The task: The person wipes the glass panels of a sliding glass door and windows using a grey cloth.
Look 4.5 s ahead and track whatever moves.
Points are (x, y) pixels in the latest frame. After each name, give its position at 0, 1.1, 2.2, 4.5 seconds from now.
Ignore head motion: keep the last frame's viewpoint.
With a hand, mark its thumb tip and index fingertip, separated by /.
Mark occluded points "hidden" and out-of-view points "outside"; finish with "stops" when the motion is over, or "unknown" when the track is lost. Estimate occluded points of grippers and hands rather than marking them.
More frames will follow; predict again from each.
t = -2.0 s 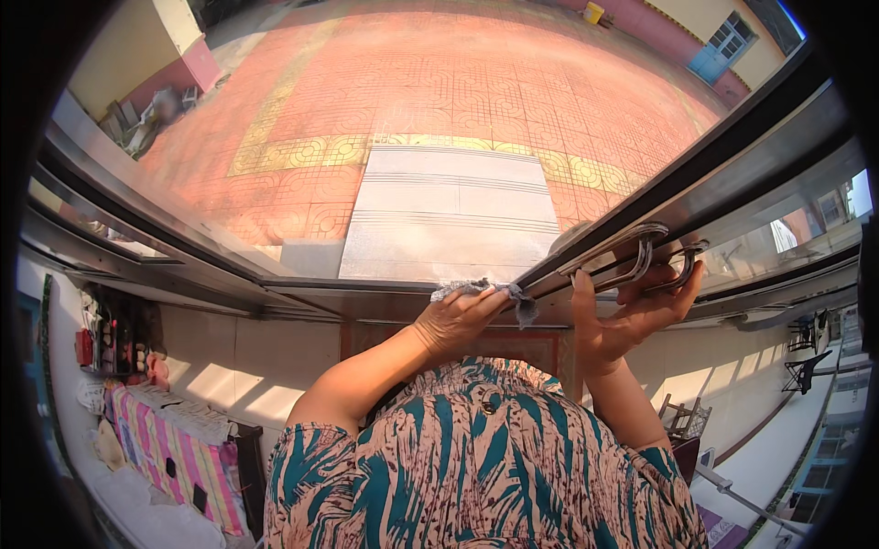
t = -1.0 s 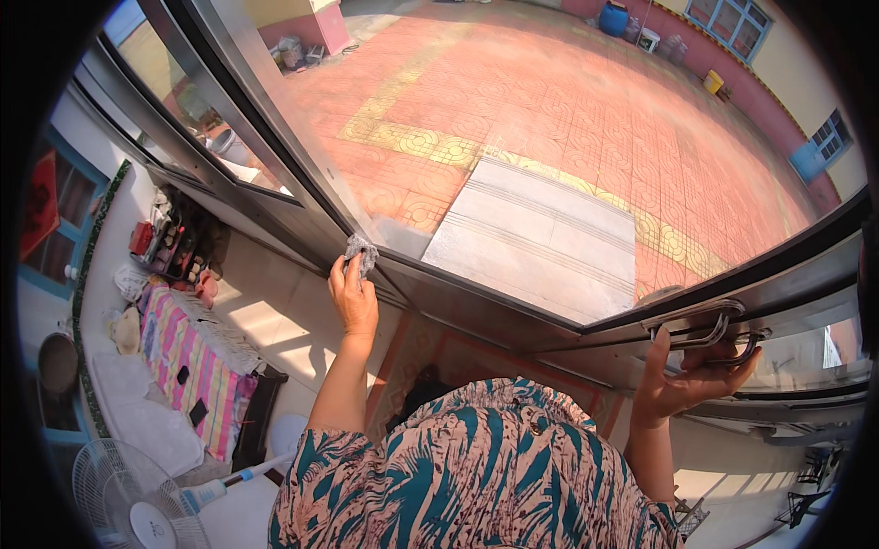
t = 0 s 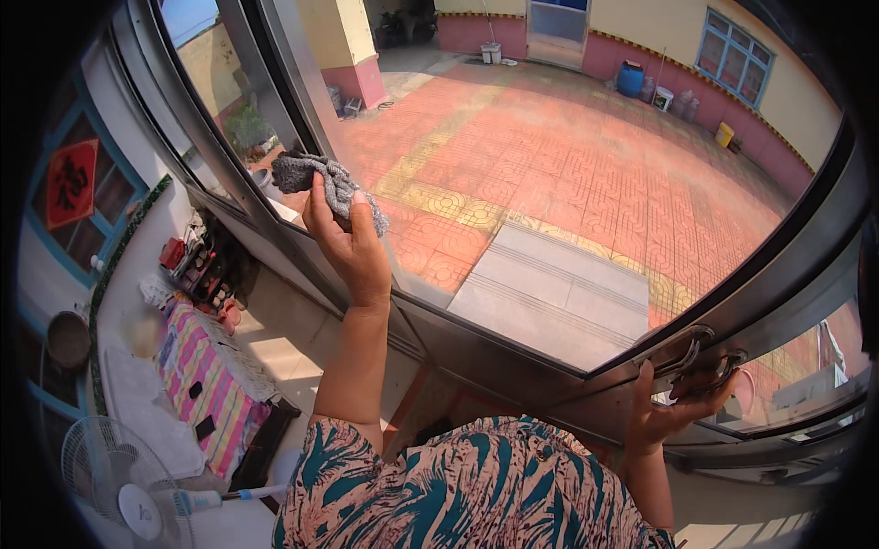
grey cloth: (327, 185) (302, 110) (396, 134) hidden
left hand: (353, 196)/(319, 174) (356, 139)/(315, 110) (417, 154)/(439, 129) unknown
right hand: (653, 365)/(738, 372) (654, 369)/(730, 371) (653, 364)/(725, 381) (638, 374)/(723, 383)

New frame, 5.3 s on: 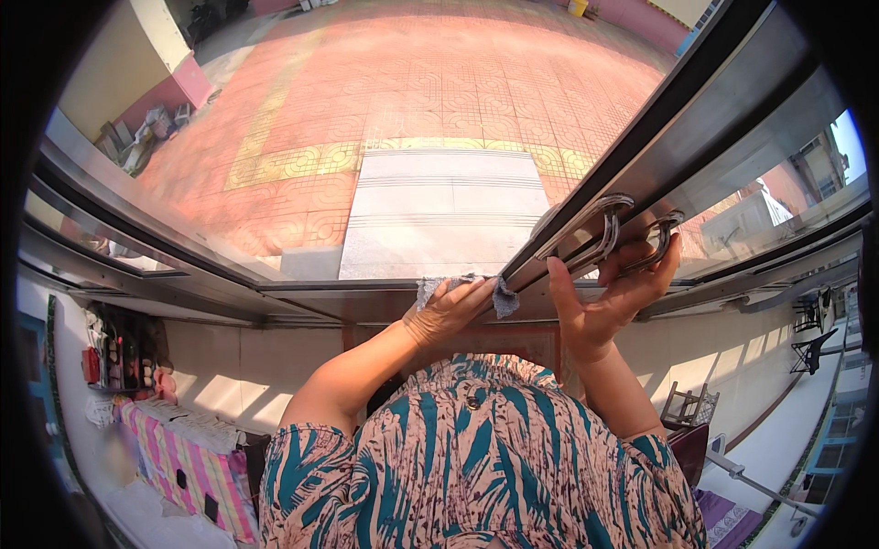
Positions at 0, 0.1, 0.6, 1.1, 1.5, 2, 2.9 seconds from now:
grey cloth: (470, 291) (467, 289) (323, 293) (271, 291) (195, 262) hidden outside
left hand: (475, 302)/(493, 288) (469, 310)/(491, 292) (330, 310)/(338, 292) (277, 286)/(253, 286) (250, 266)/(209, 259) (97, 146)/(63, 141) outside
right hand: (552, 264)/(674, 237) (554, 262)/(674, 235) (553, 261)/(672, 238) (558, 258)/(678, 234) (554, 258)/(673, 235) (560, 256)/(661, 233) (556, 259)/(650, 231)

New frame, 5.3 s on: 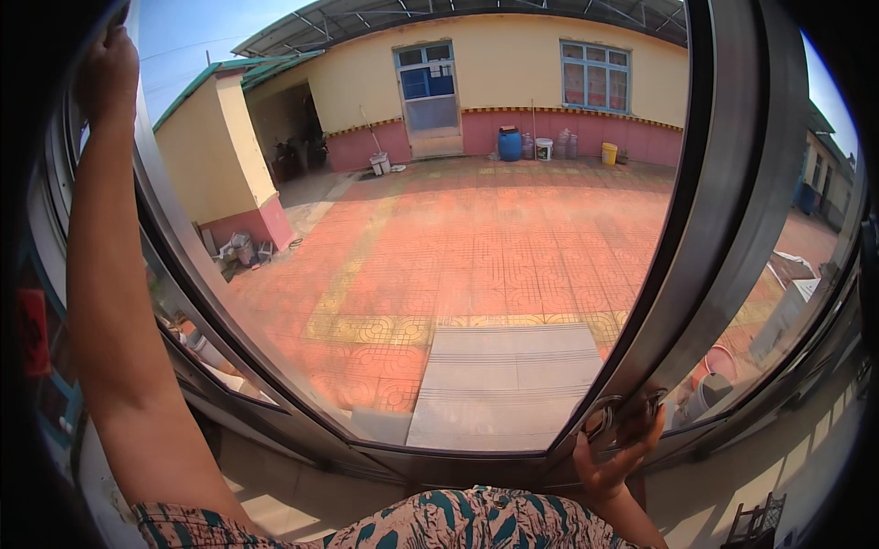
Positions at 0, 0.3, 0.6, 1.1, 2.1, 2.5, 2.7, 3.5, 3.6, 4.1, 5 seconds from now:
grey cloth: hidden outside (442, 15) (257, 135) (574, 405) (316, 406) (348, 423) (331, 432) (347, 440) (387, 468) (392, 443)
right hand: (583, 441)/(660, 409) (589, 439)/(662, 403) (582, 439)/(659, 401) (580, 437)/(658, 400) (588, 431)/(669, 393) (587, 433)/(669, 396) (592, 430)/(673, 396) (612, 425)/(681, 396) (624, 426)/(689, 404) (398, 478)/(396, 467) (419, 456)/(411, 438)

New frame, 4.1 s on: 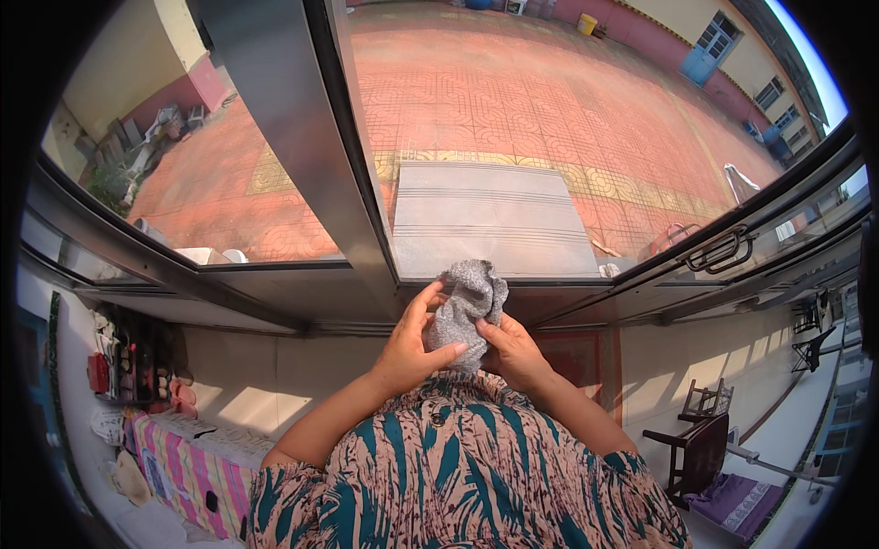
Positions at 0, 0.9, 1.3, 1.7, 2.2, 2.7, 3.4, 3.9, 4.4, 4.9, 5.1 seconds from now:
grey cloth: (464, 310) (467, 277) (594, 274) (515, 294) (548, 288) (399, 261) (391, 289) (628, 270) (574, 133) (418, 223) (362, 119)
left hand: (461, 344)/(444, 285) (372, 322)/(375, 299) (344, 290)/(336, 264) (339, 293)/(328, 270) (345, 298)/(339, 271) (352, 307)/(353, 268) stops
right hand: (483, 321)/(468, 308) (495, 290)/(496, 266) (560, 292)/(594, 271) (537, 301)/(540, 287) (515, 299)/(555, 279) (409, 271)/(425, 241) (419, 303)/(415, 284) (575, 266)/(612, 261) (581, 162)/(606, 132) (424, 240)/(430, 219) (380, 148)/(379, 121)

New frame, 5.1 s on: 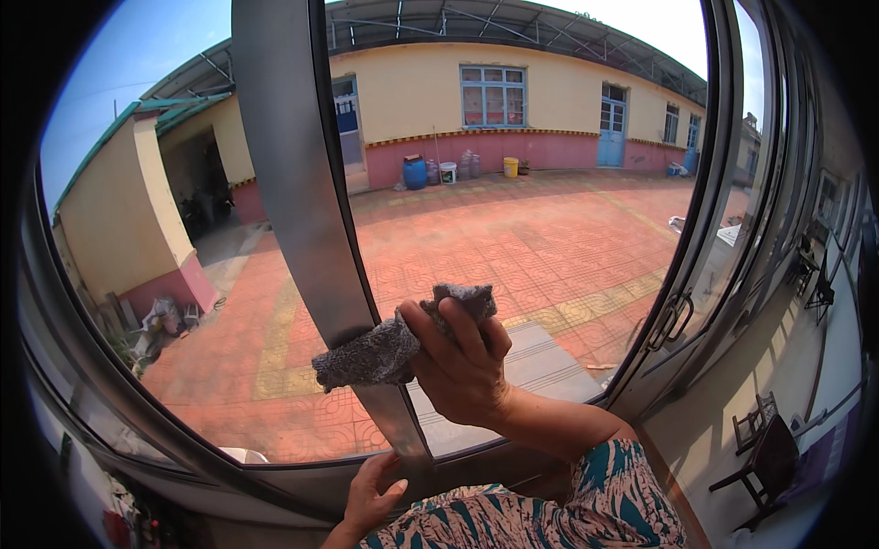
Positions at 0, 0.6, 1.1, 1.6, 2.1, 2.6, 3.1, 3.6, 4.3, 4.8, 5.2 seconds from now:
grey cloth: (398, 340) (621, 157) (638, 20) (379, 148) (716, 10) (343, 347) (659, 242) (595, 395) (539, 424) (533, 424) (423, 469)
left hand: (401, 483)/(394, 453) (393, 483)/(387, 455) (399, 482)/(392, 455) (398, 480)/(390, 455) (393, 486)/(384, 463) (401, 472)/(378, 461) (369, 479)/(352, 469) (369, 488)/(351, 475) (430, 487)/(432, 466) (441, 486)/(441, 458) (442, 485)/(446, 470)
right hand: (416, 359)/(410, 340) (571, 215)/(599, 173) (635, 83)/(654, 50) (407, 192)/(397, 135) (691, 36)/(696, 21) (391, 373)/(366, 342) (631, 303)/(640, 271) (564, 418)/(592, 398) (517, 444)/(537, 436) (514, 448)/(527, 426) (501, 431)/(532, 396)

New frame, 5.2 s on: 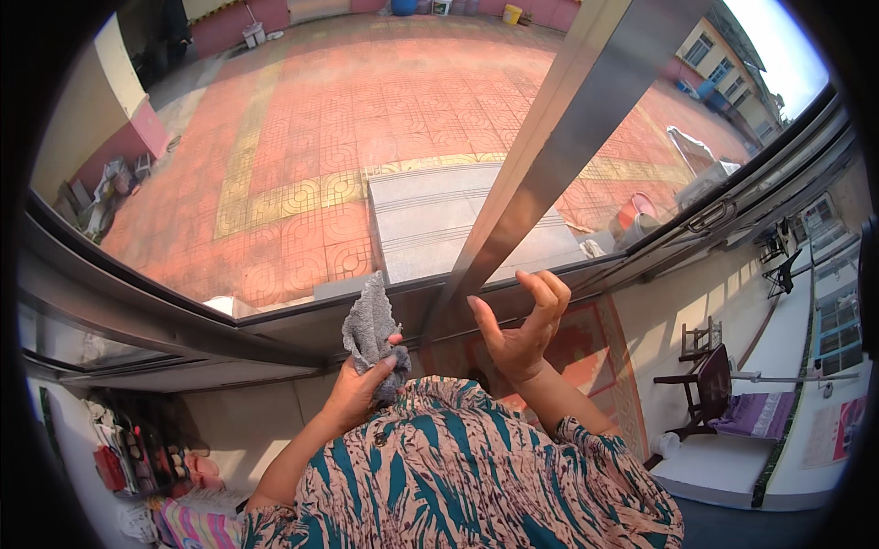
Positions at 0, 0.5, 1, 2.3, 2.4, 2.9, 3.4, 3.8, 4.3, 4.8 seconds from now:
grey cloth: (374, 336) (354, 343) (398, 345) (417, 228) (421, 224) (417, 237) (394, 119) outside (352, 64) hidden
left hand: (394, 358)/(400, 337) (374, 369)/(373, 344) (379, 349)/(382, 332) (423, 253)/(411, 236) (415, 249)/(416, 233) (403, 250)/(409, 235) unknown
right hand: (465, 306)/(509, 273) (489, 260)/(539, 239) (516, 262)/(572, 241) (706, 207)/(723, 209) (704, 207)/(722, 205) (698, 211)/(717, 208) (694, 208)/(716, 207) (691, 213)/(713, 208) (687, 212)/(711, 203) (685, 205)/(706, 203)

